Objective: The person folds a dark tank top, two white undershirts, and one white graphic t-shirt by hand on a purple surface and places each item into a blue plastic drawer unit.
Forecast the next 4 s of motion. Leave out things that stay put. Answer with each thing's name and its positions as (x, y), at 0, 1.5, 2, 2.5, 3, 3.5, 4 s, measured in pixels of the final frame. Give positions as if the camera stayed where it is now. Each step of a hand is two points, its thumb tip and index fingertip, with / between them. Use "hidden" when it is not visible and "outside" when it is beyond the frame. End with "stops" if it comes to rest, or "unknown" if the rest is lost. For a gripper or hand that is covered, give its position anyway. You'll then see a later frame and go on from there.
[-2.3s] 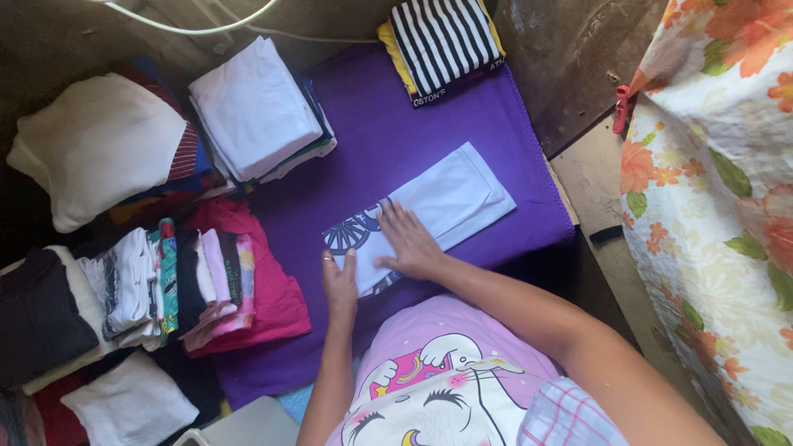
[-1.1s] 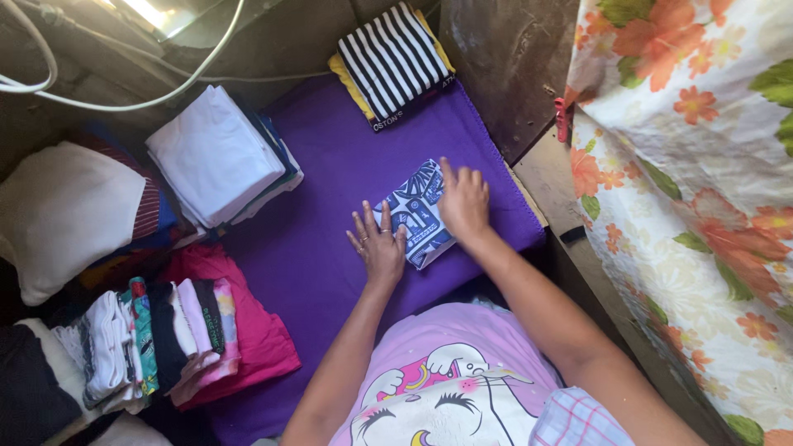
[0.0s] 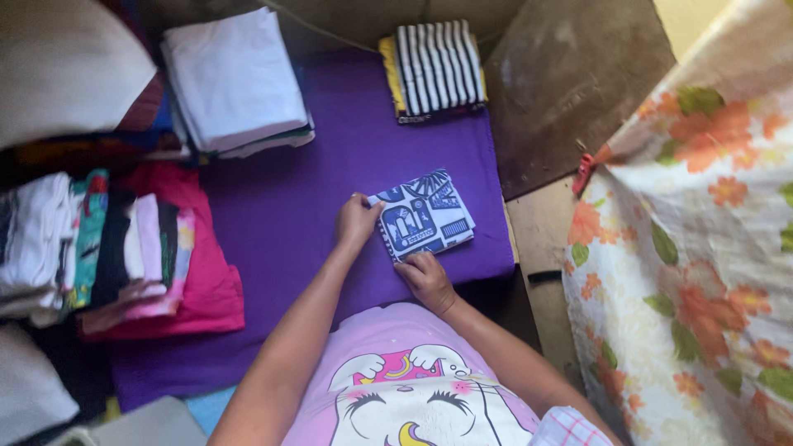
white t-shirt with blue graphic print: (423, 217) (428, 216) (398, 226) (279, 307) outside outside outside
left hand: (381, 203)/(367, 202) (367, 240)/(374, 236) (341, 248)/(355, 233) (235, 305)/(246, 280) outside outside outside
right hand: (399, 273)/(398, 264) (385, 235)/(372, 189) (367, 213)/(360, 194) (287, 269)/(270, 257) outside outside outside

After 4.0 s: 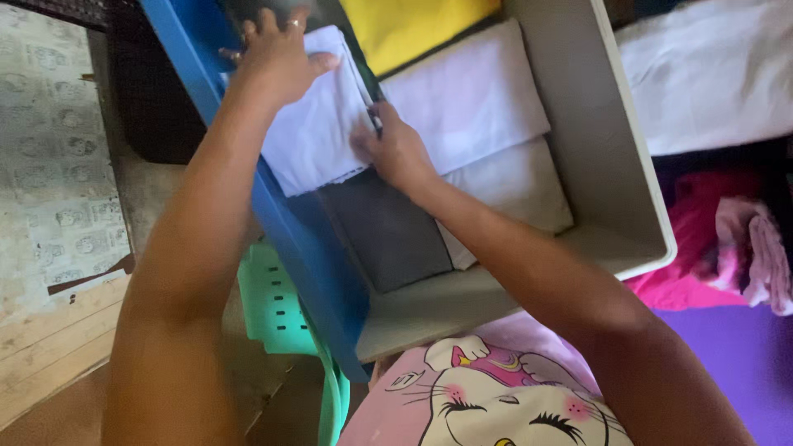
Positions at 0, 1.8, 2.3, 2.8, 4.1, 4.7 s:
white t-shirt with blue graphic print: (310, 118) (303, 134) (307, 123) (323, 97) (333, 219) (335, 187)
folded dark gray garment: (387, 233) (360, 258) (363, 246) (410, 260) (300, 30) (277, 52)
left hand: (330, 60)/(300, 19) (323, 30)/(299, 29) (323, 52)/(289, 21) outside (321, 184)/(292, 141) (318, 158)/(301, 124)
right hand: (352, 132)/(372, 107) (369, 215)/(374, 190) (362, 241)/(366, 231) (433, 243)/(437, 241) (314, 28)/outside (332, 62)/(299, 18)

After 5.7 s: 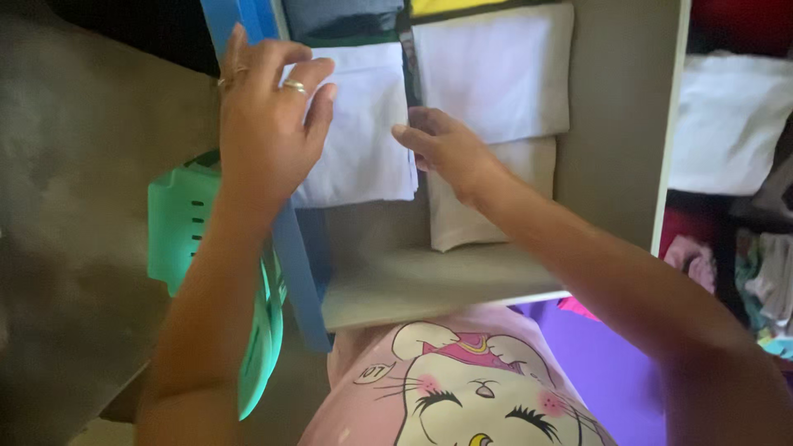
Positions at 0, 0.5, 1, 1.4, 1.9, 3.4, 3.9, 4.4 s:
white t-shirt with blue graphic print: (353, 126) (353, 103) (380, 88) (489, 97) (736, 18) (421, 258) (407, 288) (412, 245)
left hand: (331, 89)/(325, 70) (384, 148)/(384, 83) (408, 142)/(421, 87) (427, 248)/(410, 238) (404, 175)/(398, 167) (417, 263)/(426, 227) (399, 309)/(410, 293) (410, 232)/(414, 203)
right hand: (397, 126)/(405, 116) (434, 106)/(417, 113) (451, 63)/(402, 79) (547, 90)/(524, 79) (756, 47)/outside (483, 262)/(443, 227) (374, 185)/(362, 169) (491, 204)/(438, 193)

